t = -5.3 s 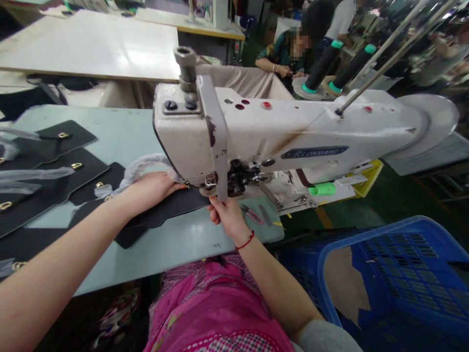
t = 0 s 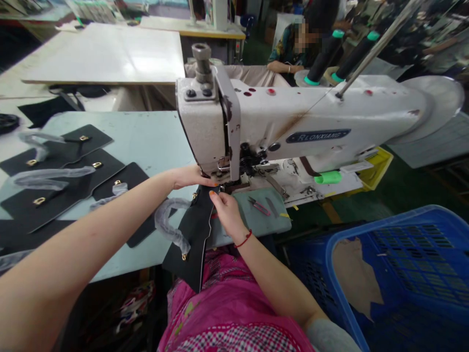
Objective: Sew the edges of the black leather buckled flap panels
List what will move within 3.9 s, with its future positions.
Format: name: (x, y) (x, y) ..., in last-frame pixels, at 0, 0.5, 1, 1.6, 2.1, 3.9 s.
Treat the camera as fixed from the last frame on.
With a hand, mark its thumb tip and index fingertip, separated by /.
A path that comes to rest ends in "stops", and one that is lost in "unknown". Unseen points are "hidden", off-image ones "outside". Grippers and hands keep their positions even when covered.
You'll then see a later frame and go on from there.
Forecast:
black leather flap panel with wrapped handle: (193, 235) (199, 239) (224, 235) (214, 229) (220, 232) (218, 223)
right hand: (211, 192)/(214, 207) (214, 194)/(218, 208) (217, 194)/(227, 204) (225, 212)/(225, 218) (222, 219)/(223, 215) (222, 203)/(220, 207)

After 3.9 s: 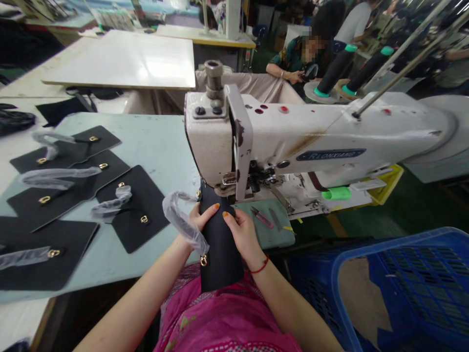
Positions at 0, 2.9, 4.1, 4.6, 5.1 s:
black leather flap panel with wrapped handle: (218, 235) (192, 206) hidden hidden (201, 207)
sewing machine handwheel: (451, 127) (451, 127) (451, 127) (449, 129) (444, 133)
right hand: (224, 214)/(221, 218) (222, 195)/(216, 207) unknown

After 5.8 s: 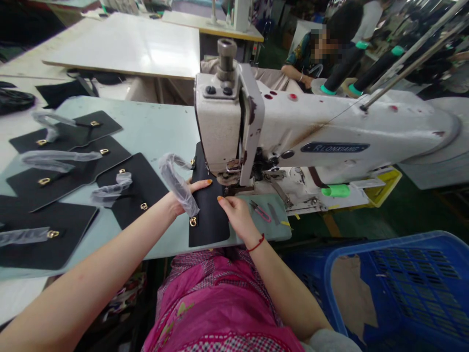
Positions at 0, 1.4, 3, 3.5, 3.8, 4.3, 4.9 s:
black leather flap panel with wrapped handle: (208, 198) (210, 199) (209, 193) (209, 196) (211, 196) (218, 203) (217, 202)
left hand: (212, 184)/(212, 178) (211, 186)/(215, 186) (211, 183)/(213, 178) (212, 182)/(213, 179) (210, 186)/(214, 184) (214, 194)/(217, 188) (219, 196)/(220, 190)

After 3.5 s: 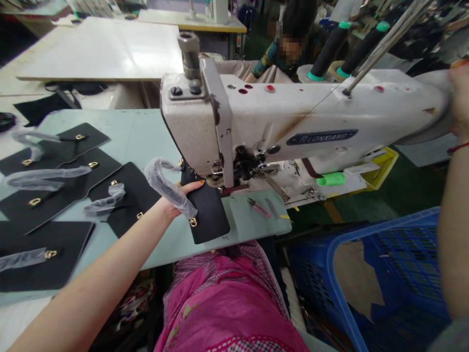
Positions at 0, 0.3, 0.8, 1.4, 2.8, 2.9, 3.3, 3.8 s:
black leather flap panel with wrapped handle: (204, 198) (207, 198) (214, 204) (213, 203) (208, 198) (205, 197) (200, 191) (197, 196)
left hand: (205, 184)/(206, 180) (204, 188)/(208, 185) (209, 196)/(211, 189) (214, 197)/(214, 191) (207, 183)/(207, 175) (206, 179)/(206, 171) (201, 171)/(207, 167) (164, 227)/(184, 208)

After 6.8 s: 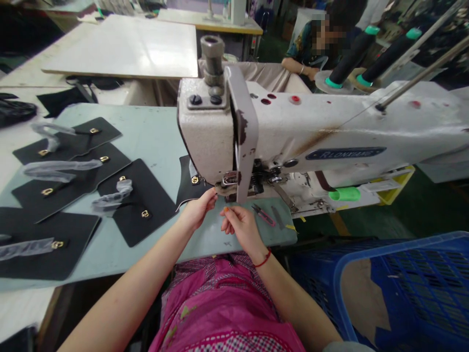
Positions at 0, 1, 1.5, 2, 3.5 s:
black leather flap panel with wrapped handle: (192, 178) (184, 189) (180, 195) (180, 189) (180, 223)
right hand: (225, 207)/(220, 217) (231, 213)/(228, 222) (216, 201)/(213, 214) unknown

